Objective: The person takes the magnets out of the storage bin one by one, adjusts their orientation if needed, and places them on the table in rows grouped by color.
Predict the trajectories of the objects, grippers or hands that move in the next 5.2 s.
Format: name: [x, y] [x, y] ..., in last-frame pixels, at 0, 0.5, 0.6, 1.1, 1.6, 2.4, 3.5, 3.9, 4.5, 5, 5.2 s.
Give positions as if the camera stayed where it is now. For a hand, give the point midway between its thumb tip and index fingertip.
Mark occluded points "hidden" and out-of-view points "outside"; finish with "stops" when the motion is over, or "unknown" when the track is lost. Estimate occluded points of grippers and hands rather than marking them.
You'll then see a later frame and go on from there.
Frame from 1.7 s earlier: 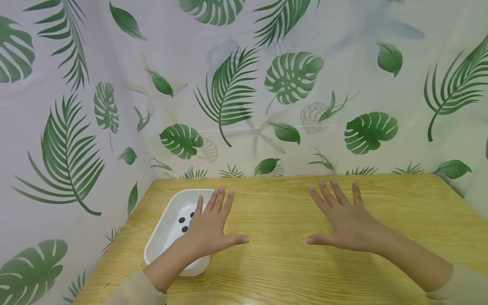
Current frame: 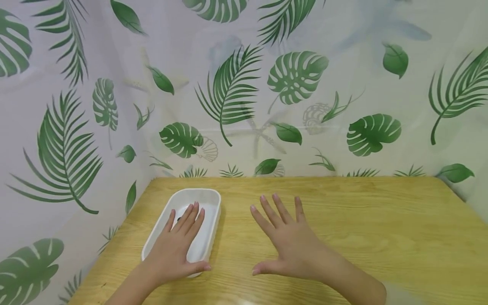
white plastic storage bin: [181, 230] [181, 230] [181, 230] [181, 230] [181, 230] [181, 230] [184, 230] [186, 228] [192, 229] [195, 230] [197, 230]
round black magnet: [184, 229] [184, 229] [184, 229] [184, 229] [184, 229] [184, 229] [183, 228] [185, 228] [190, 228] [193, 229] [195, 229]
left hand: [219, 229] [212, 233] [209, 234] [196, 237] [181, 240] [178, 250] [175, 255] [178, 255] [185, 256] stops
right hand: [258, 230] [235, 241] unknown

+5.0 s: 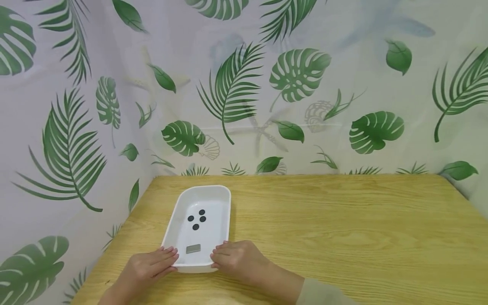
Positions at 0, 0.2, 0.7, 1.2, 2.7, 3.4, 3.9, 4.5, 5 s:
white plastic storage bin: [197, 228] [200, 227] [210, 227] [217, 227] [259, 227] [274, 230] [284, 232] [291, 239] [294, 242]
round black magnet: [196, 227] [198, 227] [206, 226] [212, 226] [250, 226] [261, 228] [270, 230] [276, 236] [278, 238]
left hand: [190, 255] [192, 255] [201, 254] [209, 255] [247, 254] [261, 259] [271, 261] [278, 270] [279, 274]
right hand: [221, 250] [224, 251] [235, 251] [244, 251] [285, 254] [302, 261] [313, 264] [322, 272] [326, 276]

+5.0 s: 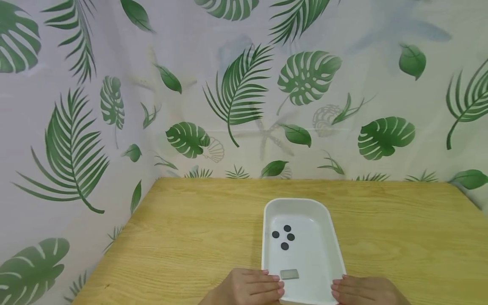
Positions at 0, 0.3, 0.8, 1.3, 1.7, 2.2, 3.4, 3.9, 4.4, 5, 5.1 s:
right hand: [336, 287] [338, 289] [338, 290] [336, 287] [338, 270] [335, 259] [304, 218] [289, 213] [281, 208] [281, 212] [281, 213]

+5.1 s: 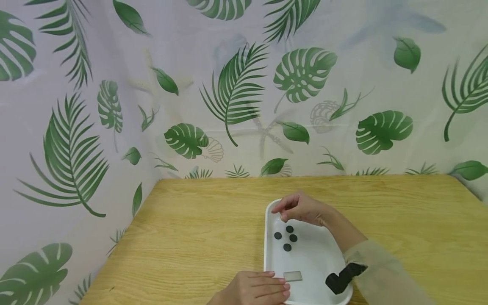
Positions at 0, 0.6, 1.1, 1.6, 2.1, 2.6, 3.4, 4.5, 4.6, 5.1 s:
round black magnet: [287, 247] [287, 247] [287, 247] [287, 247] [285, 247] [282, 245] [280, 240] [278, 225] [278, 225] [277, 220]
right hand: [281, 211] [283, 225] [287, 235] [289, 238] [289, 239] [286, 239] [286, 235] [282, 222] [282, 222] [281, 219]

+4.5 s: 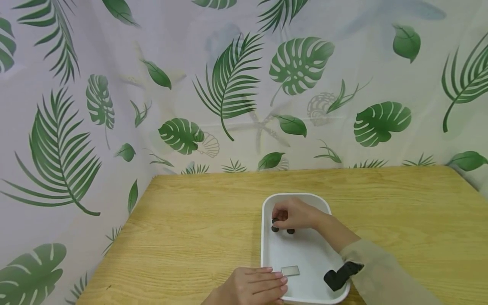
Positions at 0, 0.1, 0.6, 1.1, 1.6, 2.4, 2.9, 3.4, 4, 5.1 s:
round black magnet: [275, 220] [275, 220] [274, 215] [273, 210] [271, 201] [281, 195] [301, 191] [319, 192] [336, 199] [357, 208]
right hand: [279, 217] [280, 218] [278, 214] [277, 208] [275, 201] [286, 195] [304, 191] [320, 192] [335, 198] [351, 205]

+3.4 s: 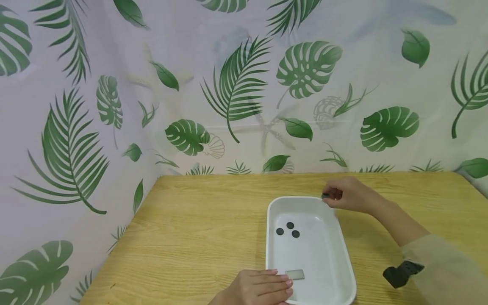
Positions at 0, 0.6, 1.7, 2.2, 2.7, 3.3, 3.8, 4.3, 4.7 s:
round black magnet: [325, 196] [342, 204] [363, 213] stops
right hand: [326, 196] [341, 202] [357, 209] [357, 209] [360, 204] [351, 194] [339, 191] [325, 189] [310, 187]

